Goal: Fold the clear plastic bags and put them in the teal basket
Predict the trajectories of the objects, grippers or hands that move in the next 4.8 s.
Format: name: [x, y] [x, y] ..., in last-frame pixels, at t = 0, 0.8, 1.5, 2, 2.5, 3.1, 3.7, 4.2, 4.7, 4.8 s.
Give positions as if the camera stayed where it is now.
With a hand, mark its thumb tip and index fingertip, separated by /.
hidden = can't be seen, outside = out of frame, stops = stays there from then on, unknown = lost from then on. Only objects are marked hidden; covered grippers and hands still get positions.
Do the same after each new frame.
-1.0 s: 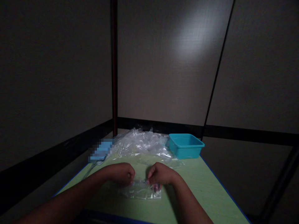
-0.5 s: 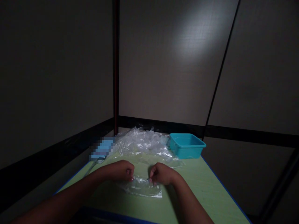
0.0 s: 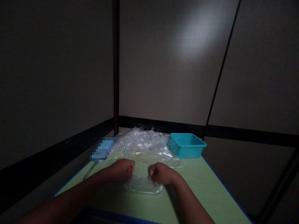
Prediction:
clear plastic bag: [140, 185] [134, 185] [131, 184] [130, 183] [132, 185] [131, 184] [126, 187] [133, 193] [128, 191] [128, 190]
left hand: [131, 176]/[131, 175] [142, 220]/[146, 184] [140, 219]/[147, 186] [140, 220]/[148, 188] outside/[150, 189] [140, 198]/[147, 187] [111, 189]/[111, 180] [115, 207]/[112, 199] [105, 190]/[101, 191] [106, 192]/[105, 184]
right hand: [155, 180]/[152, 182] [154, 180]/[152, 181] [155, 180]/[154, 180] [156, 181]/[156, 180] [158, 179]/[159, 178] [139, 196]/[141, 175] [140, 202]/[143, 180] unknown

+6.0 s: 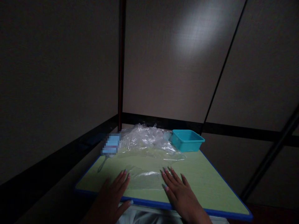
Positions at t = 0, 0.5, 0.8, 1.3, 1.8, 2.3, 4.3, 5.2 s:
clear plastic bag: [144, 179] [142, 178] [144, 178] [152, 178] [151, 178] [151, 178] [148, 179] [146, 177]
left hand: [127, 200]/[131, 178] [123, 196]/[123, 174] [122, 203]/[128, 181] [143, 169]/[144, 167] [143, 174]/[139, 170] [138, 168]/[137, 166] [127, 173]/[128, 176] [123, 183]/[128, 175]

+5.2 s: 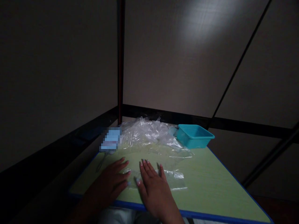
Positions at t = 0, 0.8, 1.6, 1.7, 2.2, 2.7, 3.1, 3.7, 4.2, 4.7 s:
left hand: [126, 185]/[131, 175] [152, 191]/[149, 166] [145, 191]/[142, 170] [145, 191]/[141, 170] [140, 191]/[138, 169] [142, 184]/[137, 163] [166, 176]/[158, 160] [147, 181]/[143, 163] [143, 185]/[140, 165] [143, 187]/[141, 166]
right hand: [140, 180]/[140, 163] [141, 184]/[138, 165] [144, 179]/[144, 163] [148, 178]/[149, 163] unknown

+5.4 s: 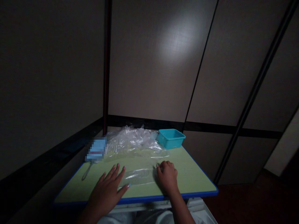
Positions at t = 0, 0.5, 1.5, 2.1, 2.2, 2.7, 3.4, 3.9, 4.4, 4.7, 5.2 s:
right hand: [159, 166]/[161, 168] [157, 168]/[158, 169] [159, 168]/[158, 171] [156, 171]/[160, 173] [156, 174]/[160, 176] [156, 169]/[157, 175] [146, 169]/[144, 165] [152, 162]/[158, 155] [150, 179]/[151, 178] [148, 170]/[147, 169] [155, 164]/[154, 160]

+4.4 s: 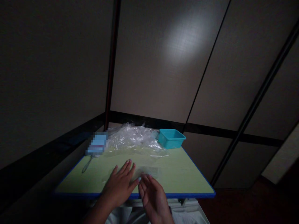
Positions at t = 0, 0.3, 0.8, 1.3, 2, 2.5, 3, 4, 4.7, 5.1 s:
clear plastic bag: [138, 173] [138, 171] [138, 171] [139, 171] [138, 173] [138, 174] [137, 175] [136, 170] [132, 166] [135, 166]
right hand: [149, 176]/[150, 175] [147, 167]/[147, 167] [154, 162]/[153, 159] [166, 163]/[160, 157] [182, 163]/[176, 159] [151, 197]/[149, 183] [147, 186]/[147, 181] [147, 160]/[142, 160] [140, 151]/[136, 150] unknown

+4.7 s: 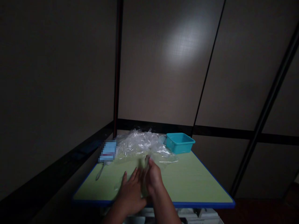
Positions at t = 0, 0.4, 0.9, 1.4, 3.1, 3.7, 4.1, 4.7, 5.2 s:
clear plastic bag: [142, 173] [144, 173] [147, 176] [145, 178] [141, 179] [127, 179] [122, 183] [127, 178] [128, 177]
left hand: [148, 196]/[147, 171] [149, 200]/[146, 170] [148, 203]/[145, 167] [142, 189]/[139, 170] [137, 211]/[132, 175] [125, 212]/[119, 179] [122, 210]/[118, 184] [122, 171]/[123, 167] [126, 175]/[127, 165]

